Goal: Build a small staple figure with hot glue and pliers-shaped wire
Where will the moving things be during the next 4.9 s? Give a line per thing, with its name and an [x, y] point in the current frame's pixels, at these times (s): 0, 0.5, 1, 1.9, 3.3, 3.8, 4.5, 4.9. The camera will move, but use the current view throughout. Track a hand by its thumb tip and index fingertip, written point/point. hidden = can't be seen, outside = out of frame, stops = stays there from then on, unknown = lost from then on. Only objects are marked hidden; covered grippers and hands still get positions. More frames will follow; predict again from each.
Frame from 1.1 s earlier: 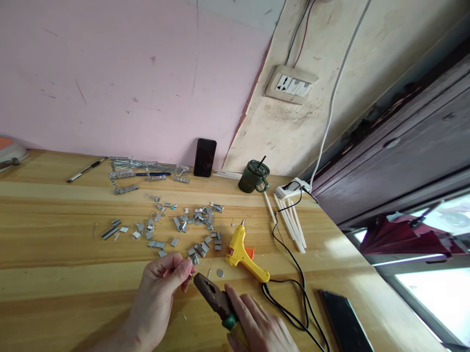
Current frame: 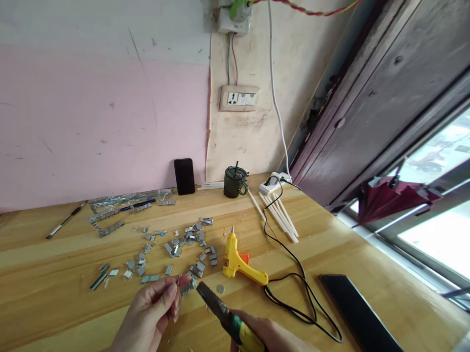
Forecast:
thin bent metal wire: [191, 281] [191, 292] [192, 298] [195, 305] [195, 308] [195, 307] [195, 307] [196, 311]
left hand: [181, 282]/[184, 288] [193, 295]/[193, 303] [195, 299]/[195, 309] [198, 310]/[196, 317] [204, 306]/[195, 322] unknown

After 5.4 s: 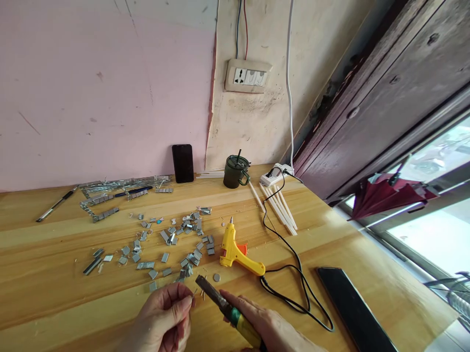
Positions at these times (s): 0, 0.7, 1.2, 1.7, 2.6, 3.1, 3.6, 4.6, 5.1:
yellow-green handled pliers: [231, 312] [228, 321] [229, 330] [227, 329] [220, 336] stops
thin bent metal wire: [195, 294] [197, 300] [195, 307] [178, 303] [184, 297] [182, 292] [180, 290] [201, 291] [202, 274]
thin metal wire piece: [205, 283] [205, 283] [205, 283] [205, 283] [205, 283] [201, 285] [198, 286] [208, 280] [210, 273]
left hand: [196, 294]/[192, 302] [199, 295]/[195, 303] [199, 304]/[193, 310] [182, 302]/[177, 313] [185, 292]/[186, 304] [182, 288]/[183, 297] [180, 285]/[182, 294] [193, 291]/[200, 299] [201, 274]/[202, 283]
right hand: outside/[220, 293] outside/[215, 299] outside/[214, 314] outside/[221, 307] [213, 291]/[210, 292] [221, 304]/[212, 297] [217, 288]/[210, 294] [224, 287]/[217, 291] [220, 282]/[215, 284]

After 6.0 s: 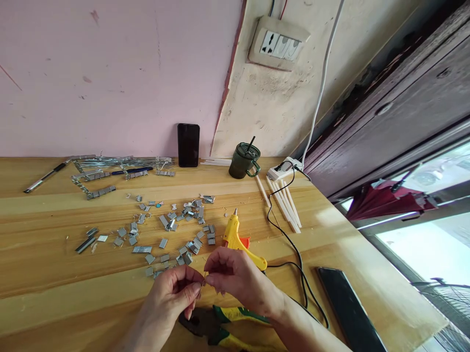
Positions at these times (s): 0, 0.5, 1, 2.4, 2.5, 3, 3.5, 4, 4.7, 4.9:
thin bent metal wire: [203, 281] [200, 280] [199, 277] [199, 280] [200, 279] [200, 280] [198, 276] [200, 280] [208, 304] [201, 283]
thin metal wire piece: [206, 278] [203, 278] [203, 275] [202, 279] [203, 279] [203, 276] [208, 258] [203, 278] [211, 297] [217, 265]
left hand: [207, 277]/[205, 287] [207, 277]/[204, 283] [203, 278]/[199, 274] [204, 275]/[200, 288] [204, 275]/[201, 287] [204, 278]/[198, 288] [200, 275]/[196, 285] [204, 279]/[199, 291] [215, 300]/[206, 308] [199, 284]/[198, 297]
right hand: [207, 282]/[209, 277] [203, 279]/[207, 277] [205, 273]/[209, 277] [201, 273]/[203, 282] [202, 273]/[204, 280] [202, 271]/[204, 280] [214, 258]/[206, 267] [203, 277]/[204, 283] [218, 292]/[209, 291] [218, 266]/[212, 278]

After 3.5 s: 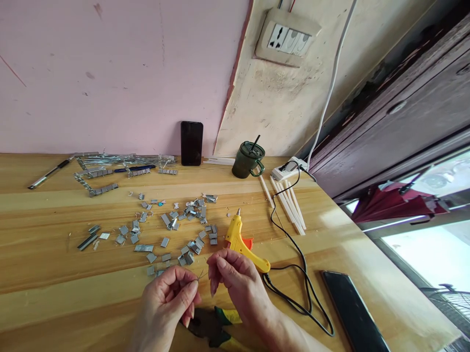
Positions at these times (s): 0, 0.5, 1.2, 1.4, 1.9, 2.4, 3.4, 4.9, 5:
thin bent metal wire: [200, 277] [201, 281] [209, 307] [203, 284] [202, 285] [204, 288] [203, 292] [199, 283] [201, 282]
thin metal wire piece: [210, 259] [204, 279] [213, 299] [219, 266] [206, 284] [207, 285] [206, 292] [203, 283] [203, 282]
left hand: [202, 277]/[197, 286] [206, 281]/[200, 292] [217, 303]/[207, 310] [200, 285]/[200, 298] [193, 292]/[201, 295] [199, 290]/[203, 301] [212, 290]/[202, 302] [196, 282]/[197, 290] [197, 279]/[199, 288]
right hand: [216, 259]/[208, 268] [205, 278]/[205, 285] [220, 295]/[210, 294] [220, 268]/[214, 280] [209, 286]/[208, 289] [213, 285]/[211, 295] [207, 295]/[210, 299] [206, 283]/[208, 295] [207, 285]/[207, 293]

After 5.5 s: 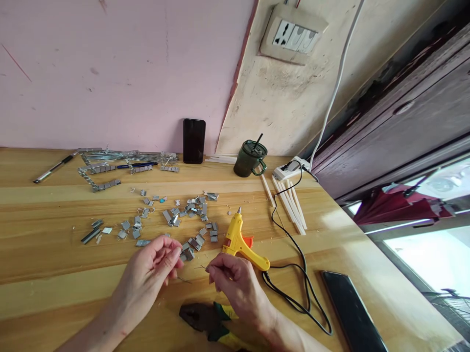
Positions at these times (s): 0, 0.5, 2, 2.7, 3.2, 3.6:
thin bent metal wire: [184, 281] [184, 281] [212, 274] [211, 270] [210, 269] [209, 265]
thin metal wire piece: [204, 268] [207, 266] [217, 267] [217, 265] [217, 268] [216, 269]
left hand: [182, 247]/[183, 253] [164, 265]/[170, 262] [219, 270]/[213, 274] [216, 269]/[210, 267] [219, 272]/[213, 279] [212, 270]/[209, 281]
right hand: [212, 270]/[209, 281] [212, 266]/[212, 277] [219, 273]/[216, 287] [223, 271]/[222, 286] [220, 277]/[213, 290] [217, 276]/[210, 288]

